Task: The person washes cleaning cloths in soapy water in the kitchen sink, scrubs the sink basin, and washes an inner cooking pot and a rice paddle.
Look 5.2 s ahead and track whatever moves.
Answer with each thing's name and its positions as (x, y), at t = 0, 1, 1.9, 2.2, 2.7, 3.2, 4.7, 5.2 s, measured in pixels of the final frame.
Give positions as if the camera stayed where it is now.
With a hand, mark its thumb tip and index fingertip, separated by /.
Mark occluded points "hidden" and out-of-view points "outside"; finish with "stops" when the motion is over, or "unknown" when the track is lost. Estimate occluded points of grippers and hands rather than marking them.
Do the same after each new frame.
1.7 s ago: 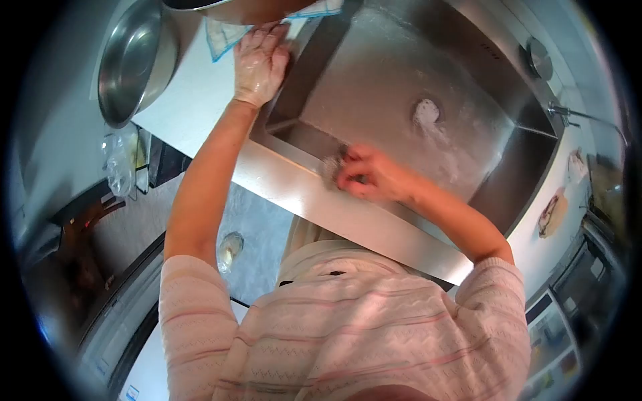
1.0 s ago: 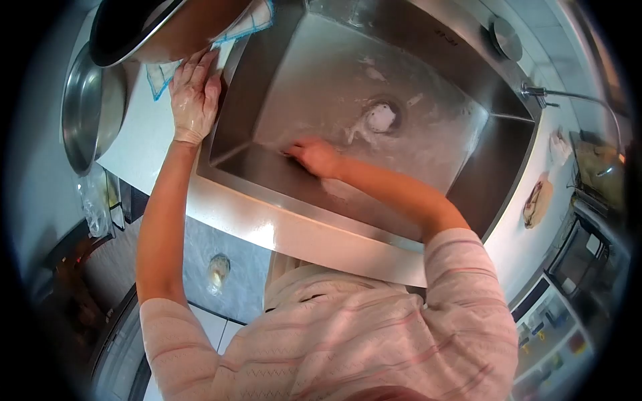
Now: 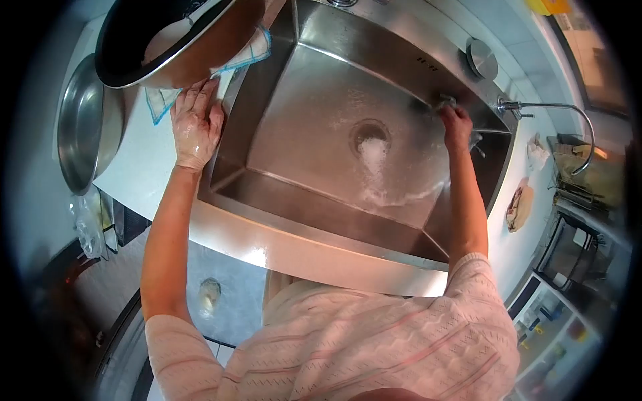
steel wool scrubber: (446, 104) (441, 120) (441, 179) (389, 190) (381, 182) (443, 151) stops
white rice paddle: (169, 38) hidden hidden hidden hidden hidden (157, 42) (109, 22)
left hand: (215, 104)/(215, 80) (222, 101)/(219, 80) (220, 101)/(219, 82) (216, 102)/(216, 81) (218, 101)/(218, 80) (219, 103)/(218, 80) (203, 116)/(203, 92) (216, 122)/(222, 104)
right hand: (445, 102)/(448, 99) (445, 123)/(444, 118) (436, 183)/(438, 179) (387, 194)/(391, 186) (385, 186)/(383, 176) (368, 157)/(365, 153) (212, 12)/(208, 8) (174, 10)/(187, 8)

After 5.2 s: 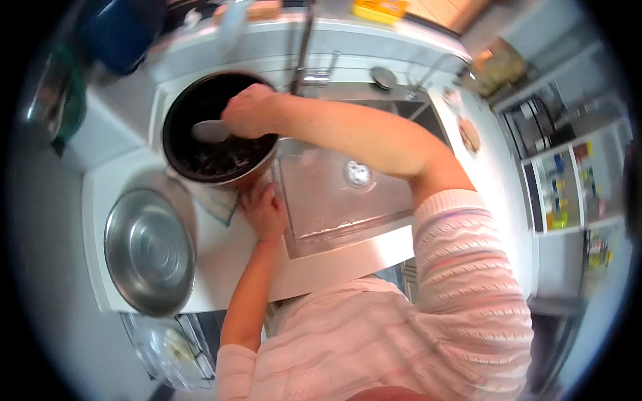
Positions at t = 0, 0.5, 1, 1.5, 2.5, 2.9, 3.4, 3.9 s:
white rice paddle: (217, 130) (330, 106) (313, 134) (327, 147) (325, 171) (218, 154) (193, 143) (196, 126)
tan dishcloth: (468, 134) (468, 134) (468, 134) (474, 128) (491, 133) (367, 96) (220, 153) (205, 125)
left hand: (275, 200)/(274, 186) (321, 162)/(318, 156) (317, 141)/(320, 141) (330, 155)/(332, 155) (331, 189)/(325, 173) (218, 181)/(208, 143) (172, 154)/(184, 147) (181, 134)/(181, 134)
right hand: (246, 126)/(246, 126) (349, 123)/(349, 140) (418, 131)/(413, 127) (484, 127)/(484, 128) (505, 119)/(500, 117) (404, 65)/(389, 62) (232, 157)/(231, 147) (210, 129)/(209, 120)

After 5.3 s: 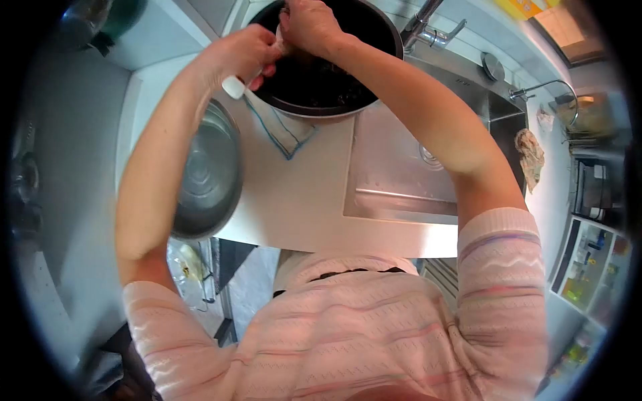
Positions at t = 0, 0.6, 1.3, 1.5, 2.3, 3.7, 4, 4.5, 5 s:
white rice paddle: (273, 49) (274, 57) (270, 38) (273, 42) (273, 46) (269, 53) (283, 62) (305, 52) (329, 72)
tan dishcloth: (293, 50) (295, 49) (309, 24) (300, 54) (308, 60) (258, 22) (335, 57) (340, 66) (344, 75)
left hand: (280, 49)/(279, 59) (274, 70)/(279, 76) (271, 58)/(278, 54) (261, 63)/(271, 57) (244, 75)/(251, 58) (286, 68)/(288, 62) (271, 95)/(282, 82) (272, 73)/(282, 66) (304, 77)/(302, 65)
right hand: (290, 14)/(296, 13) (282, 16)/(289, 10) (267, 35)/(272, 34) (307, 31)/(307, 26) (302, 32)/(300, 29) (268, 19)/(267, 19) (303, 37)/(306, 39) (313, 42)/(312, 39) (349, 71)/(341, 63)

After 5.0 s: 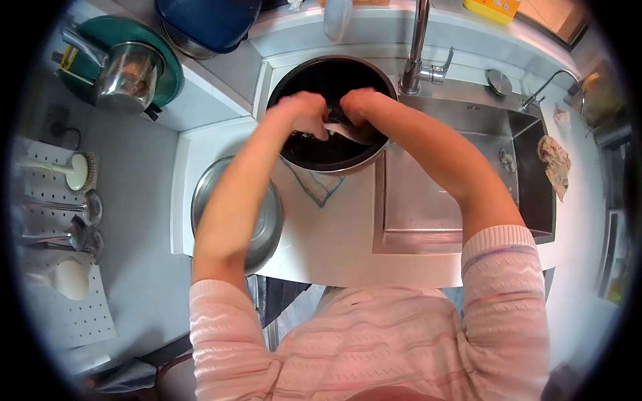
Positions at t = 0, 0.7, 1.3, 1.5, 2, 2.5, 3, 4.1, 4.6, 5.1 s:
white rice paddle: (341, 129) (285, 115) (231, 151) (230, 170) (361, 106) (374, 99) (360, 120) (188, 233) (85, 360) (82, 343)
tan dishcloth: (358, 127) (329, 111) (340, 125) (339, 130) (330, 138) (354, 108) (341, 87) (313, 160) stops
left hand: (320, 136)/(319, 126) (269, 132)/(261, 131) (248, 197)/(242, 169) (239, 203)/(238, 189) (313, 101)/(303, 90) (350, 92)/(360, 92) (333, 72)/(322, 67) (155, 218)/(166, 202) unknown
right hand: (361, 123)/(354, 117) (306, 91)/(316, 88) (332, 124)/(338, 116) (336, 131)/(341, 121) (364, 107)/(353, 97) (387, 97)/(375, 94) (374, 121)/(364, 112) (348, 132)/(346, 127) (349, 131)/(354, 131) (351, 132)/(353, 131)

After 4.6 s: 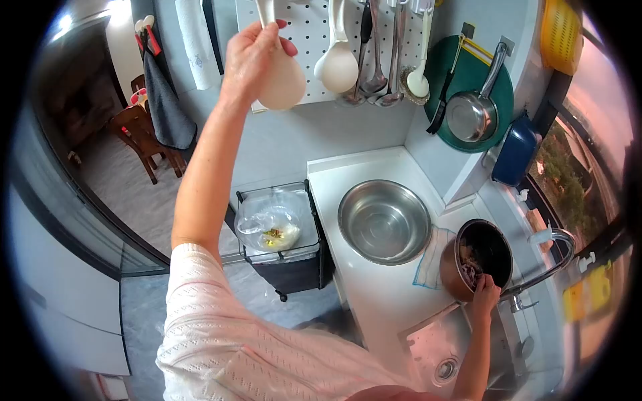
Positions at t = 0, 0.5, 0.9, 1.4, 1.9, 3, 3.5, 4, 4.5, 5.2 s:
tan dishcloth: (468, 266) (468, 266) (473, 252) (467, 261) (457, 257) (455, 282) (474, 251) (450, 274) (481, 236) (473, 278)
left hand: (276, 25)/(287, 29) (273, 30)/(280, 34) (299, 142)/(297, 143) (477, 226)/(483, 216) (470, 226)/(482, 218) (466, 228)/(481, 218) (466, 226)/(482, 217) (467, 227)/(482, 217) (477, 222)/(482, 216) (475, 222)/(479, 219)
right hand: (484, 276)/(482, 278) (483, 277)/(482, 278) (475, 272)/(472, 265) (461, 270)/(460, 268) (448, 263)/(449, 262) (452, 287)/(451, 286) (469, 257)/(470, 256) (448, 284)/(448, 285) (474, 237)/(473, 238) (467, 289)/(464, 293)

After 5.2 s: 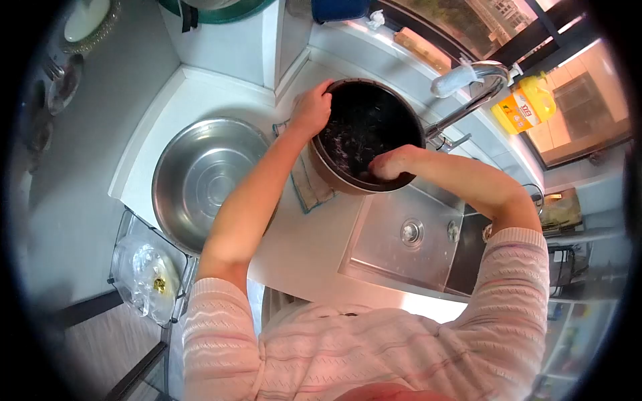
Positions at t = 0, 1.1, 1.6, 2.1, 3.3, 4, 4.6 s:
tan dishcloth: (375, 170) (357, 103) (356, 161) (372, 156) (336, 102) (366, 114) (372, 169)
right hand: (375, 182)/(374, 183) (374, 105)/(371, 105) (358, 166)/(357, 165) (363, 163)/(364, 161) (335, 78)/(338, 81) (366, 106)/(367, 109) (376, 184)/(367, 183)

